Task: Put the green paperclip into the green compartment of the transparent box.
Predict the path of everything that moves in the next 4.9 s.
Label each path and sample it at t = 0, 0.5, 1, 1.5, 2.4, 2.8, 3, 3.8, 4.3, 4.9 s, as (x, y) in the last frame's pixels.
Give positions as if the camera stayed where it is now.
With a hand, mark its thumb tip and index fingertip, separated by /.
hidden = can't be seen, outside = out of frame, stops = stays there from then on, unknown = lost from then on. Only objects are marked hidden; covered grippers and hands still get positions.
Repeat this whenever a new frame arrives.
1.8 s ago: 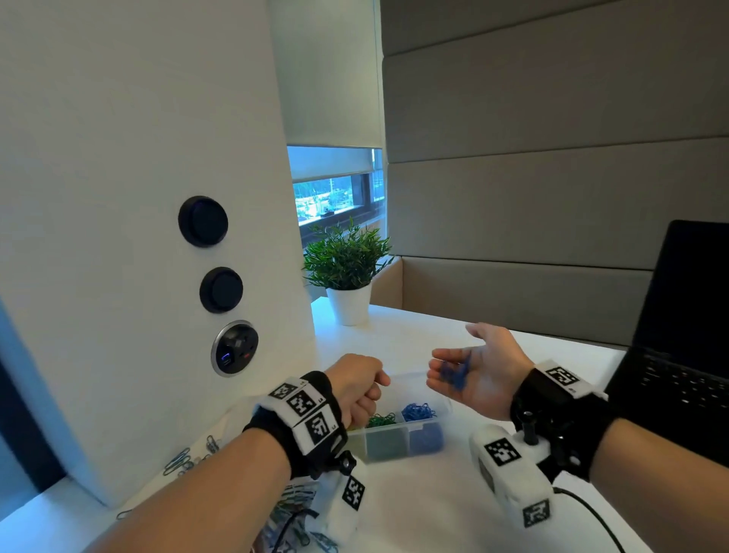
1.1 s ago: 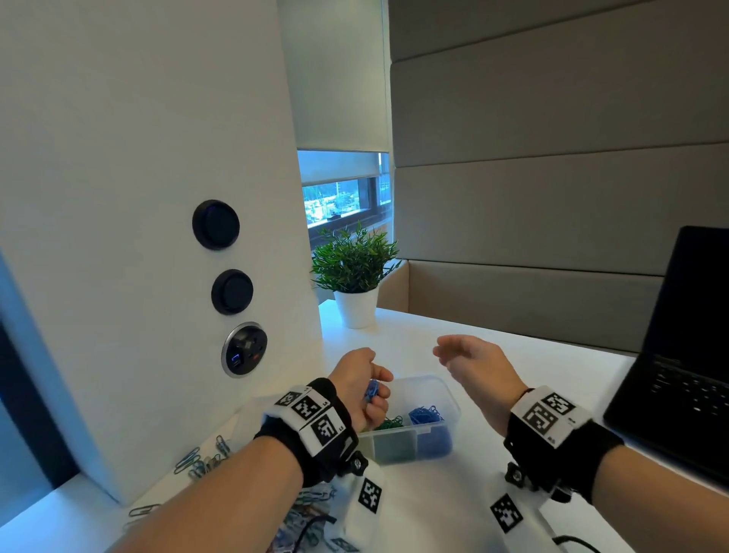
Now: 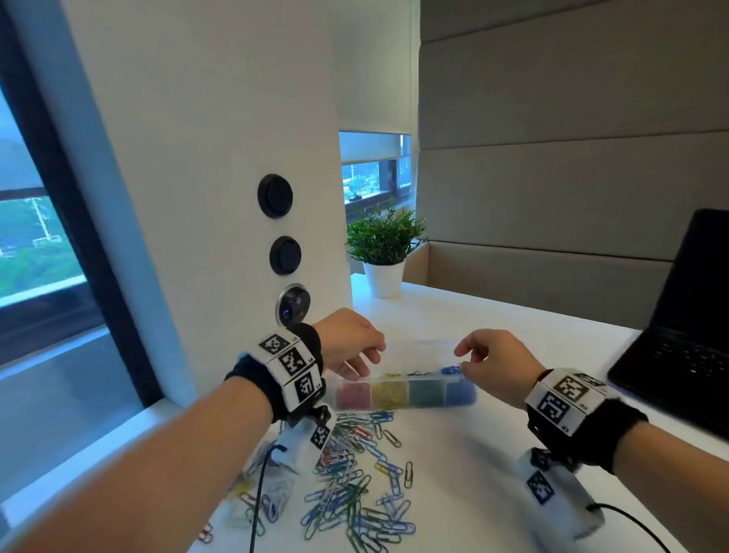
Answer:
pile of mixed-colour paperclips: (355, 485) (355, 485) (353, 500) (319, 484) (316, 491) stops
left hand: (384, 339)/(385, 349) (293, 465)/(320, 435) (307, 467)/(319, 462) (289, 413)/(293, 367) (284, 417)/(291, 394) (248, 436)/(273, 406) (257, 447)/(281, 424) (261, 449)/(263, 450) (267, 446)/(270, 445) (270, 428)/(270, 434)
right hand: (466, 364)/(458, 355) (385, 447)/(380, 451) (387, 481)/(377, 467) (329, 469)/(319, 433) (354, 377)/(346, 378) (339, 387)/(321, 393) (340, 421)/(320, 419) (320, 423)/(313, 432) (319, 418)/(319, 419) (312, 411)/(317, 414)

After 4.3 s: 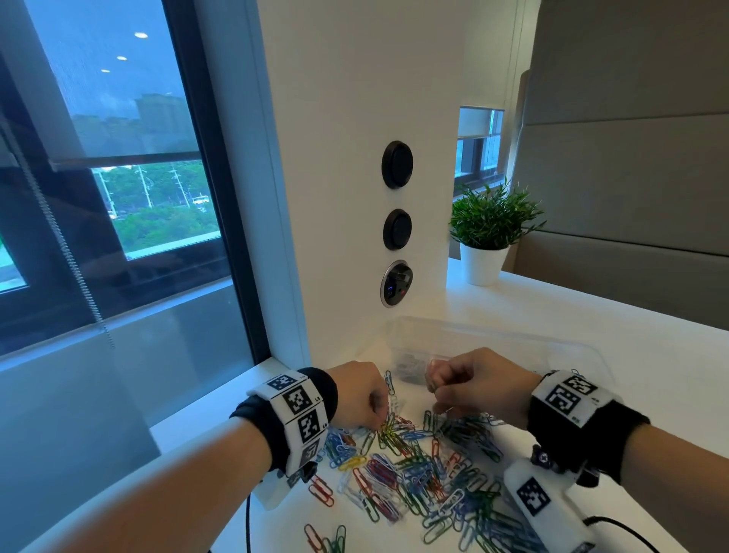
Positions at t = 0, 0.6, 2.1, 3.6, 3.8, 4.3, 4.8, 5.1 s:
left hand: (381, 420)/(382, 420) (385, 403)/(382, 409) (380, 397)/(384, 398) (379, 442)/(398, 439) (381, 441)/(397, 438) (384, 425)/(388, 426) (377, 407)/(378, 416) (405, 442)/(399, 433)
right hand: (436, 402)/(441, 404) (430, 394)/(438, 398) (445, 427)/(460, 436) (440, 422)/(436, 426) (438, 420)/(439, 428) (478, 411)/(480, 401) (451, 416)/(440, 417) (454, 405)/(453, 410)

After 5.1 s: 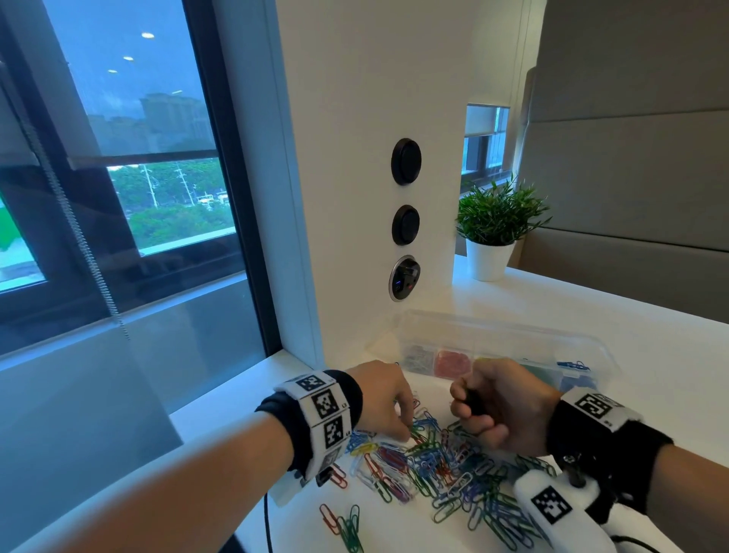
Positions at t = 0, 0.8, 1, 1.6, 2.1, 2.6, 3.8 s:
bunch of green paperclips: hidden hidden (363, 377) (334, 376) hidden hidden hidden
bunch of green paperclips: (475, 401) (454, 402) (464, 395) hidden hidden hidden hidden
left hand: (415, 429)/(409, 421) (372, 387)/(362, 380) (361, 378)/(359, 373) (354, 370)/(349, 366) (392, 428)/(381, 422) (379, 423)/(377, 415) (371, 426)/(369, 425)
right hand: (463, 393)/(462, 397) (437, 413)/(445, 422) (454, 392)/(458, 383) (394, 416)/(392, 414) (407, 410)/(402, 418) (418, 406)/(417, 408) (436, 415)/(448, 418)

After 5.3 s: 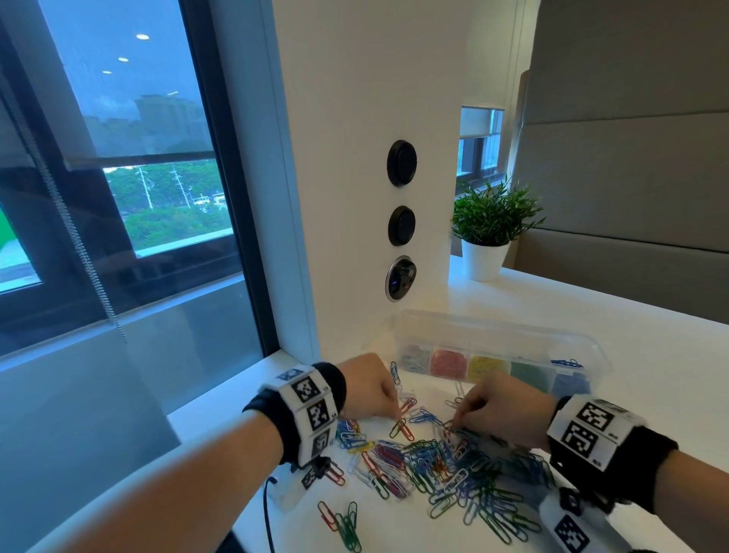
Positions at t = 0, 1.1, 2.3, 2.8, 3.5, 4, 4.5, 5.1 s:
bunch of green paperclips: hidden hidden hidden hidden hidden (301, 352) (316, 358) hidden
left hand: (405, 414)/(393, 418) (380, 404)/(360, 412) (324, 377)/(332, 376) (339, 374)/(337, 381) (338, 359)/(334, 368) (313, 337)/(305, 345) (325, 357)/(330, 356) (352, 389)/(349, 393)
right hand: (458, 414)/(451, 427) (452, 413)/(449, 419) (401, 374)/(397, 375) (390, 378)/(390, 376) (379, 368)/(366, 366) (386, 390)/(387, 393) (399, 379)/(409, 390) (425, 352)/(418, 351)

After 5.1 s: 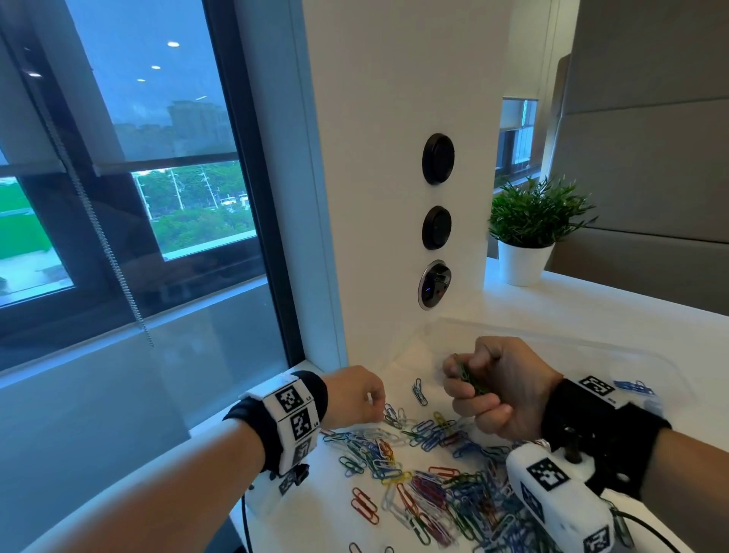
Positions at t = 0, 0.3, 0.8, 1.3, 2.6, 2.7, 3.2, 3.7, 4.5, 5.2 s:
bunch of green paperclips: hidden hidden hidden hidden (347, 370) (327, 363) (291, 372) hidden hidden hidden
bunch of green paperclips: (472, 381) (460, 381) hidden hidden (486, 393) (482, 395) hidden hidden hidden hidden
left hand: (384, 408)/(380, 412) (361, 401)/(361, 397) (364, 401)/(362, 406) (373, 414)/(379, 396) (359, 366)/(347, 373) (339, 355)/(326, 364) (308, 356)/(299, 366) (334, 405)/(335, 416) (339, 456)/(335, 441) (357, 428)/(365, 435)
right hand: (469, 373)/(461, 373) (454, 369)/(453, 373) (407, 417)/(406, 423) (417, 418)/(414, 425) (465, 389)/(480, 395) (468, 385)/(478, 393) (394, 423)/(394, 444) (387, 433)/(385, 443) (371, 449)/(369, 448) (383, 457)/(395, 459)

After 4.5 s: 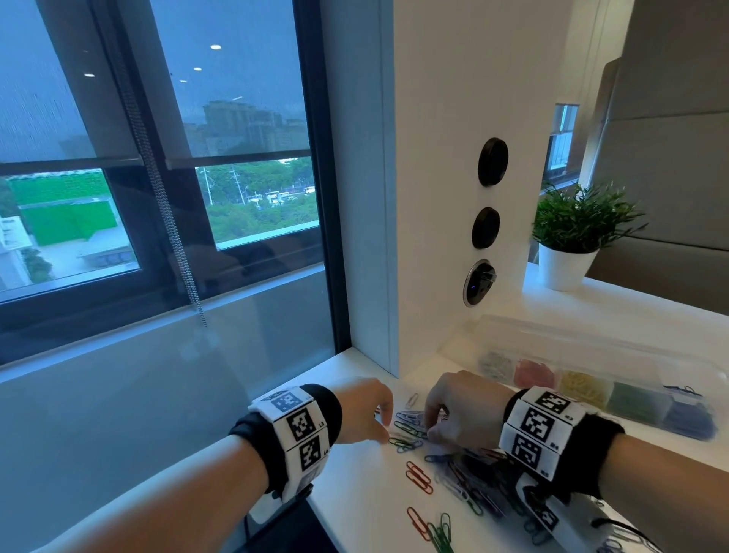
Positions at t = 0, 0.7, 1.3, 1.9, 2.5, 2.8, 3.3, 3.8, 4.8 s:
bunch of green paperclips: hidden hidden hidden hidden (371, 355) (374, 375) hidden hidden (536, 373)
bunch of green paperclips: hidden hidden hidden hidden (490, 417) hidden hidden hidden (646, 411)
left hand: (392, 433)/(386, 420) (410, 408)/(415, 417) (409, 419)/(410, 421) (399, 411)/(386, 420) (387, 339)/(383, 346) (394, 351)/(384, 373) (397, 416)/(398, 427) (402, 444)/(395, 434) (532, 367)/(526, 381)
right hand: (423, 428)/(420, 429) (434, 437)/(444, 440) (435, 435)/(431, 436) (436, 423)/(447, 435) (462, 403)/(466, 415) (462, 454)/(465, 459) (444, 522)/(474, 520) (453, 517)/(469, 530) (641, 406)/(684, 426)

